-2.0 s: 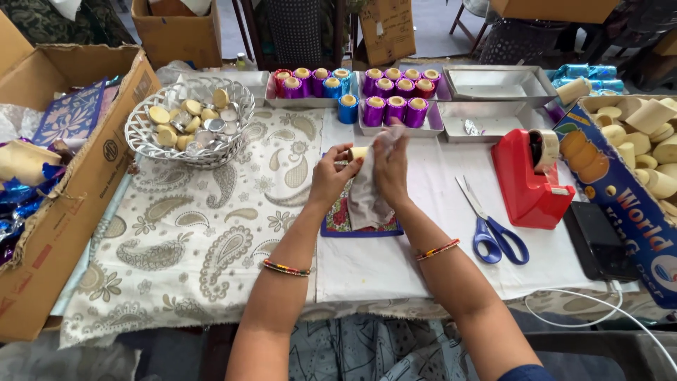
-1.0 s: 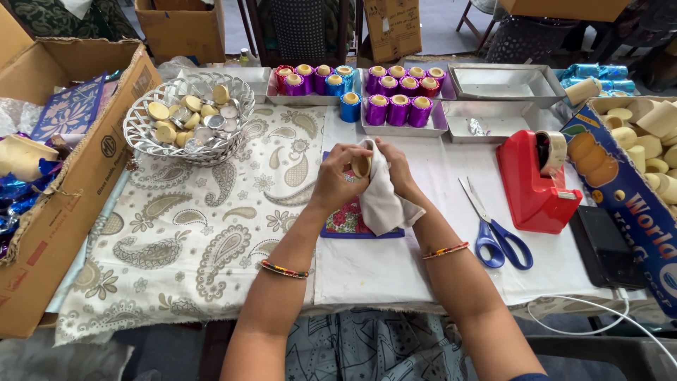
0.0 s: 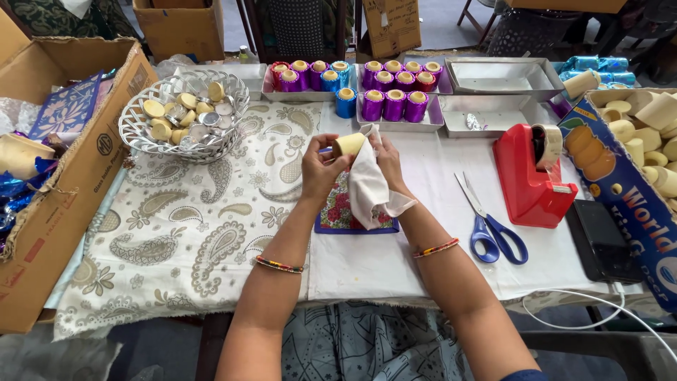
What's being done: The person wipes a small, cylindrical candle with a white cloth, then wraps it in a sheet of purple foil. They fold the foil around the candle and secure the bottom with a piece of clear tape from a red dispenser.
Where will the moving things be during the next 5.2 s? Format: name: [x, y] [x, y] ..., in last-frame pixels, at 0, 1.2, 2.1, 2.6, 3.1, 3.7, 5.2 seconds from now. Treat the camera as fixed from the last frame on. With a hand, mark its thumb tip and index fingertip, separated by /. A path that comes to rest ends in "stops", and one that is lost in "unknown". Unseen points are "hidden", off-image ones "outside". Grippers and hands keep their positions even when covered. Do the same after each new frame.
white wiping cloth: [370, 182] [360, 188] [363, 195] [357, 191] [360, 188] [356, 178] [356, 179]
left hand: [348, 155]/[336, 137] [354, 159]/[339, 137] [363, 164]/[355, 148] [354, 159]/[340, 138] [355, 154]/[343, 137] [347, 147]/[345, 143] [332, 143]/[338, 148]
right hand: [373, 135]/[362, 135] [365, 142]/[366, 127] [370, 136]/[356, 134] [353, 150]/[359, 139] [366, 142]/[371, 138] [362, 141]/[354, 134] [344, 162]/[348, 146]

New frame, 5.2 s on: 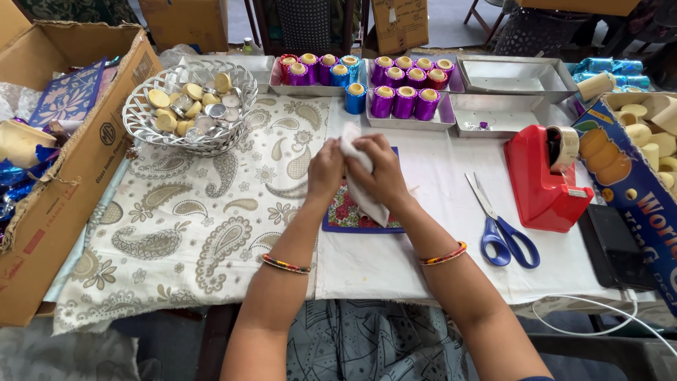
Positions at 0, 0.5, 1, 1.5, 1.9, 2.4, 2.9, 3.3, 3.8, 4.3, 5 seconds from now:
white wiping cloth: [362, 178] [370, 184] [375, 181] [377, 183] [375, 181] [375, 180] [374, 178] [364, 178] [365, 186] [365, 197] [365, 193]
left hand: [337, 141]/[344, 146] [357, 145]/[352, 140] [365, 157]/[358, 139] [366, 165]/[364, 142] [364, 166]/[364, 142] [365, 160]/[365, 140] [365, 162]/[363, 140] [347, 145]/[347, 139] [346, 139]/[345, 142] [352, 145]/[345, 131] [355, 145]/[349, 139]
right hand: [350, 161]/[354, 144] [369, 141]/[366, 139] [376, 139]/[370, 138] [376, 140]/[373, 139] [374, 141]/[371, 140] [377, 138]/[373, 137] [378, 139]/[373, 138] [357, 152]/[362, 132] [379, 138]/[364, 130] [366, 148]/[362, 141] [369, 152]/[368, 139]

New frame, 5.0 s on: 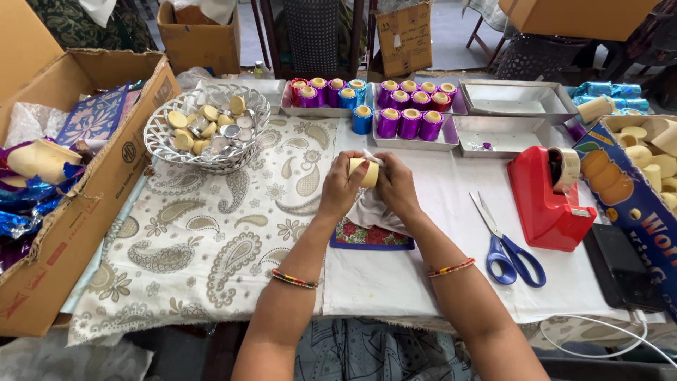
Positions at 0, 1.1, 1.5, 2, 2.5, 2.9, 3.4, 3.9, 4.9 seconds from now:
small cream cylindrical candle: [364, 173] [364, 169] [356, 158] [347, 168] [359, 177] [360, 173] [361, 168] [363, 162] [350, 162]
white wiping cloth: [372, 208] [373, 201] [374, 197] [375, 191] [369, 200] [362, 191] [352, 186] [380, 189] [367, 213]
left hand: [363, 162]/[357, 156] [353, 155]/[361, 155] [352, 154]/[348, 146] [339, 154]/[340, 164] [360, 162]/[350, 166] [357, 161]/[354, 154] [337, 156]/[339, 156] [353, 154]/[349, 149] [342, 152]/[342, 148]
right hand: [376, 168]/[375, 156] [376, 164]/[375, 155] [367, 166]/[366, 162] [388, 151]/[379, 150] [371, 163]/[363, 160] [367, 164]/[359, 152] [347, 181]/[345, 155] [405, 143]/[395, 138] [349, 177]/[359, 165]

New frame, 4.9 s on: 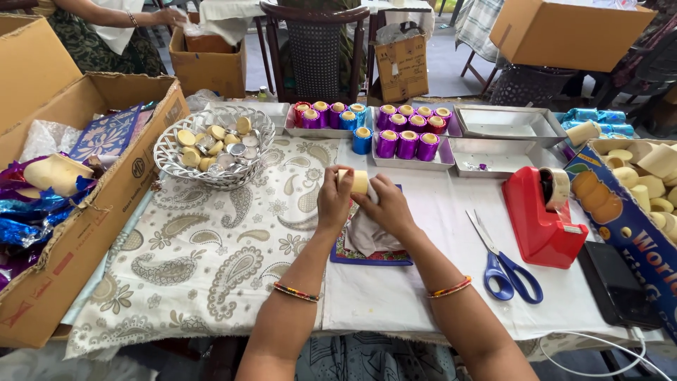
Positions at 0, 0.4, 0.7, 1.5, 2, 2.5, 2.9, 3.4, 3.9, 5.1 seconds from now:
small cream cylindrical candle: [354, 181] [361, 180] [351, 187] [374, 191] [354, 178] [350, 187] [355, 183] [358, 184] [362, 184] [353, 178]
left hand: [347, 172]/[347, 168] [351, 172]/[355, 168] [336, 169]/[347, 173] [380, 202]/[379, 177] [349, 170]/[349, 170] [340, 171]/[353, 177] [346, 171]/[352, 175] [362, 177]/[353, 170] [363, 182]/[358, 181] [363, 178]/[360, 185]
right hand: [354, 195]/[363, 184] [364, 195]/[364, 183] [360, 195]/[364, 187] [400, 168]/[402, 167] [369, 183]/[368, 160] [358, 197]/[361, 181] [362, 190]/[371, 179] [376, 178]/[366, 171] [378, 176]/[372, 174] [362, 200]/[365, 161]

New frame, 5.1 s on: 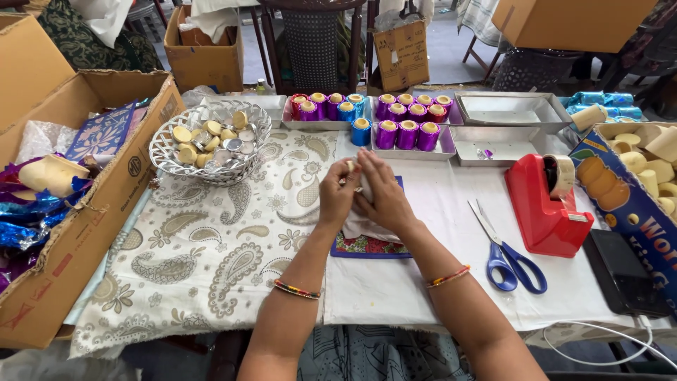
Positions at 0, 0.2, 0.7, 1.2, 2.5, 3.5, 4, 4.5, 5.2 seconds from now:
small cream cylindrical candle: [349, 169] [362, 173] [367, 175] [357, 166] [342, 184] [338, 173] [336, 168] [360, 188] [361, 190]
white wiping cloth: [364, 215] [369, 207] [379, 204] [362, 201] [370, 225] [370, 226] [410, 164] [444, 174] [444, 174]
left hand: [359, 168]/[357, 176] [356, 167]/[353, 178] [368, 181]/[361, 180] [365, 176]/[353, 155] [331, 163]/[341, 173] [341, 172]/[352, 176] [320, 157]/[323, 161] [346, 183]/[338, 176] outside
right hand: [358, 192]/[361, 152] [360, 185]/[359, 164] [417, 154]/[408, 147] [371, 171]/[375, 153] [357, 202]/[352, 181] [353, 196]/[354, 173] [396, 164]/[406, 138] [349, 201]/[361, 167] [349, 206]/[363, 175]

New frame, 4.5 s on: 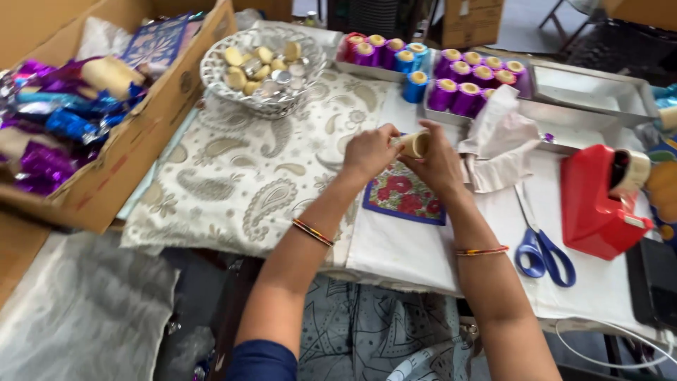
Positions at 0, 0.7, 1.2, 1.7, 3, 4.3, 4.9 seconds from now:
small cream cylindrical candle: [413, 145] [411, 148] [440, 135] [489, 123] [435, 148] [423, 150] [408, 157]
purple foil sheet with silver back: [47, 168] [50, 166] [326, 23] [427, 146] [415, 154] [407, 156] [407, 158]
left hand: [398, 137]/[391, 128] [18, 154]/[31, 144] [265, 17]/[258, 16] [397, 149]/[405, 156] [400, 183]/[395, 145] [393, 197]/[391, 148] [392, 197]/[390, 147]
right hand: [398, 156]/[419, 122] [396, 162]/[417, 132] [425, 133]/[444, 128] [488, 117]/[500, 117] [425, 162]/[439, 138] [418, 170]/[421, 138] [405, 169]/[419, 144]

